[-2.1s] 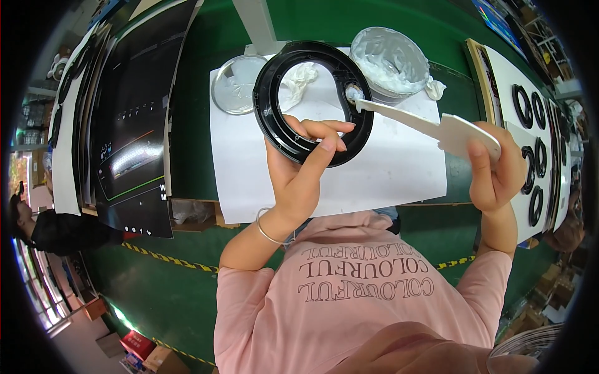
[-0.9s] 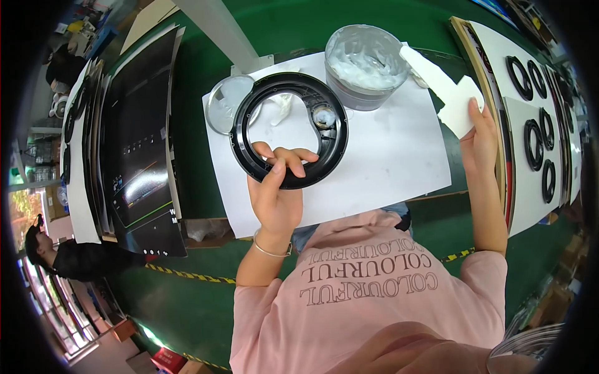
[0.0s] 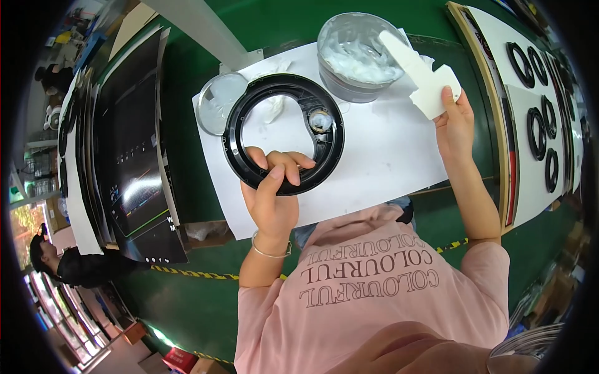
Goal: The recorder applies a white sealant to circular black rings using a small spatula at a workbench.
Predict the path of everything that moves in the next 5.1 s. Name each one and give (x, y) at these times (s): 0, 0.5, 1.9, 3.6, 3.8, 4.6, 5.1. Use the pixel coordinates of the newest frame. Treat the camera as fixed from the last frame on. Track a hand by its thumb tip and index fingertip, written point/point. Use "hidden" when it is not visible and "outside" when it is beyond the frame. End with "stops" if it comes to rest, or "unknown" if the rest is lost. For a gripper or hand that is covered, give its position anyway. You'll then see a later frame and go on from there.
black plastic ring: (284, 135) (287, 134) (300, 128) (303, 125) (303, 125) (302, 125) (314, 124)
white plastic spatula: (423, 75) (448, 86) (418, 134) (406, 155) (410, 149) (424, 127) (417, 128)
left hand: (279, 170)/(267, 162) (279, 171)/(268, 162) (312, 167)/(296, 166) (293, 156)/(283, 145) (293, 155)/(283, 145) (316, 165)/(300, 167) (326, 162)/(316, 158)
right hand: (450, 84)/(443, 74) (466, 101)/(454, 93) (462, 152)/(457, 139) (433, 190)/(432, 181) (433, 185)/(433, 175) (461, 133)/(461, 116) (451, 141)/(449, 126)

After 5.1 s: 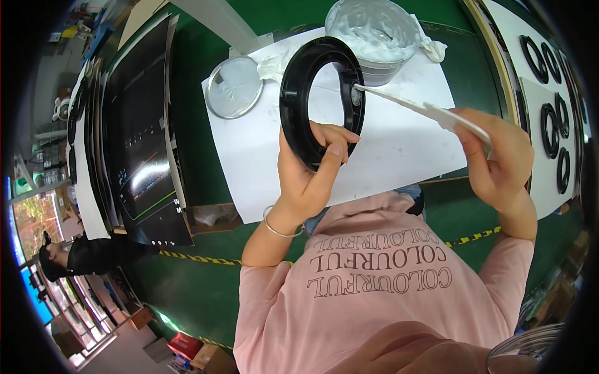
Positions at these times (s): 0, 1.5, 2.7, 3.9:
black plastic ring: (322, 105) (309, 101) (307, 100) (297, 102)
white plastic spatula: (429, 110) (430, 125) (469, 109) (445, 125)
left hand: (334, 143)/(324, 139) (296, 136)/(287, 130) (284, 142)/(274, 132) (291, 149)/(276, 138)
right hand: (464, 126)/(461, 110) (460, 162)/(459, 153) (510, 147)/(509, 121) (489, 140)/(490, 122)

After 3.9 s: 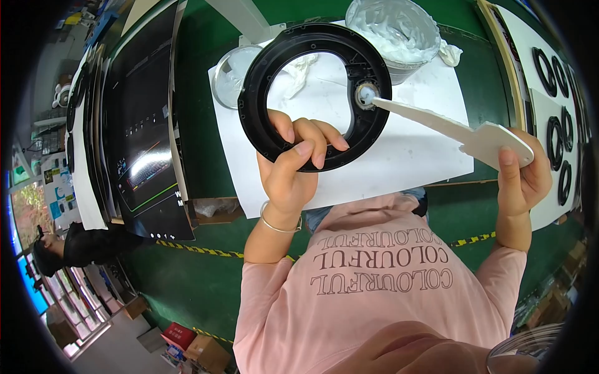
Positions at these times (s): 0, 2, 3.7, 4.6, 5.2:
black plastic ring: (314, 97) hidden (321, 116) (317, 113) (304, 110)
white plastic spatula: (461, 133) (477, 101) (435, 139) (467, 77) (495, 103)
right hand: (503, 152)/(505, 134) (516, 116)/(517, 95) (473, 174)/(473, 162) (510, 107)/(506, 87) (515, 138)/(521, 125)

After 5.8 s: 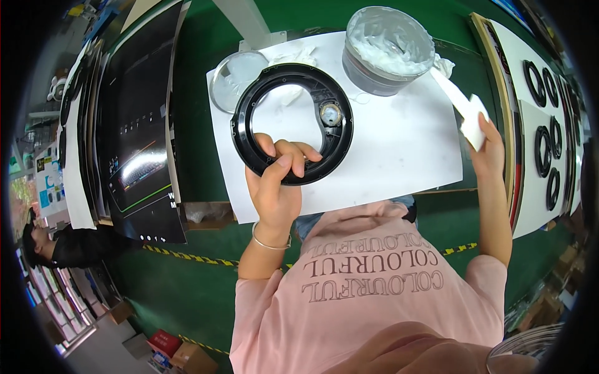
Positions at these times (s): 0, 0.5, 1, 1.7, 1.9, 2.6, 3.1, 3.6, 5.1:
black plastic ring: (292, 124) (310, 121) (323, 121) (322, 117) (324, 117) (318, 114) (316, 114) (318, 114) (324, 114)
white plastic spatula: (463, 107) (439, 130) (439, 128) (427, 140) (423, 147) (431, 132) (429, 130) (424, 125) (431, 118)
left hand: (286, 158)/(274, 150) (318, 161)/(301, 160) (333, 164)/(320, 165) (330, 158)/(314, 160) (330, 158)/(315, 158) (323, 154)/(305, 153) (325, 156)/(309, 153) (325, 155)/(310, 152) (318, 153)/(301, 147)
right hand: (483, 114)/(474, 108) (476, 135)/(478, 118) (475, 131)/(478, 115) (455, 164)/(460, 149) (453, 175)/(458, 165) (466, 153)/(464, 135) (463, 139)/(463, 126) (461, 127)/(454, 115) (468, 109)/(454, 96)

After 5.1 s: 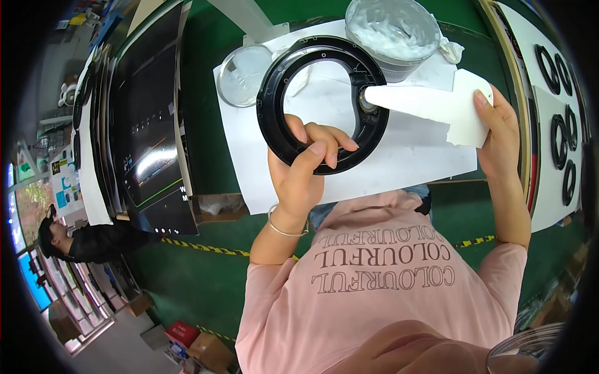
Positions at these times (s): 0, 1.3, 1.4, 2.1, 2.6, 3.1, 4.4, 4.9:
black plastic ring: (323, 105) (324, 102) (324, 102) (321, 103) (316, 103) (317, 102) (311, 99) (307, 106)
white plastic spatula: (440, 105) (454, 105) (448, 108) (470, 88) (454, 72) (481, 78) (512, 90) (475, 48)
right hand: (479, 94)/(463, 81) (494, 110)/(487, 91) (492, 113)/(486, 92) (507, 117)/(510, 94) (469, 106)/(462, 96) (516, 93)/(509, 80) (518, 120)/(523, 109) (503, 71)/(496, 60)

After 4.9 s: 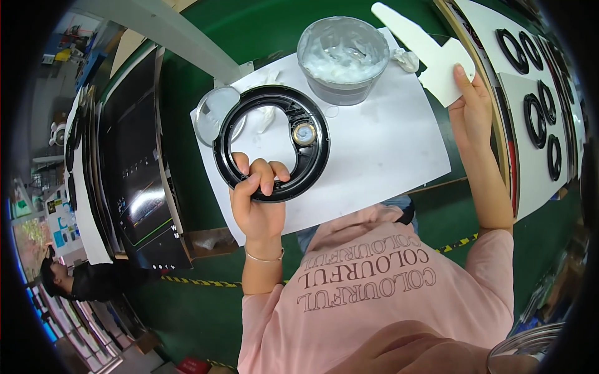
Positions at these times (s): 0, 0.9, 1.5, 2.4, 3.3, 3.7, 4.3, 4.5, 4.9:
black plastic ring: (271, 143) (276, 140) (280, 138) (268, 142) (267, 135) (264, 144) (270, 142) (274, 139) (285, 142)
white plastic spatula: (429, 53) (391, 59) (414, 61) (421, 63) (437, 73) (412, 46) (442, 91) (463, 66) (418, 100)
left hand: (252, 177)/(245, 169) (257, 173)/(250, 165) (261, 173)/(251, 164) (250, 176)/(243, 168) (251, 168)/(244, 161) (250, 178)/(242, 169) (255, 174)/(248, 166) (258, 173)/(250, 165) (277, 176)/(265, 168)
right hand: (460, 69)/(452, 59) (422, 89)/(412, 81) (441, 94)/(430, 83) (447, 78)/(439, 69) (468, 95)/(461, 82) (443, 77)/(424, 61) (469, 130)/(452, 115) (489, 118)/(475, 100) (454, 87)/(442, 70)

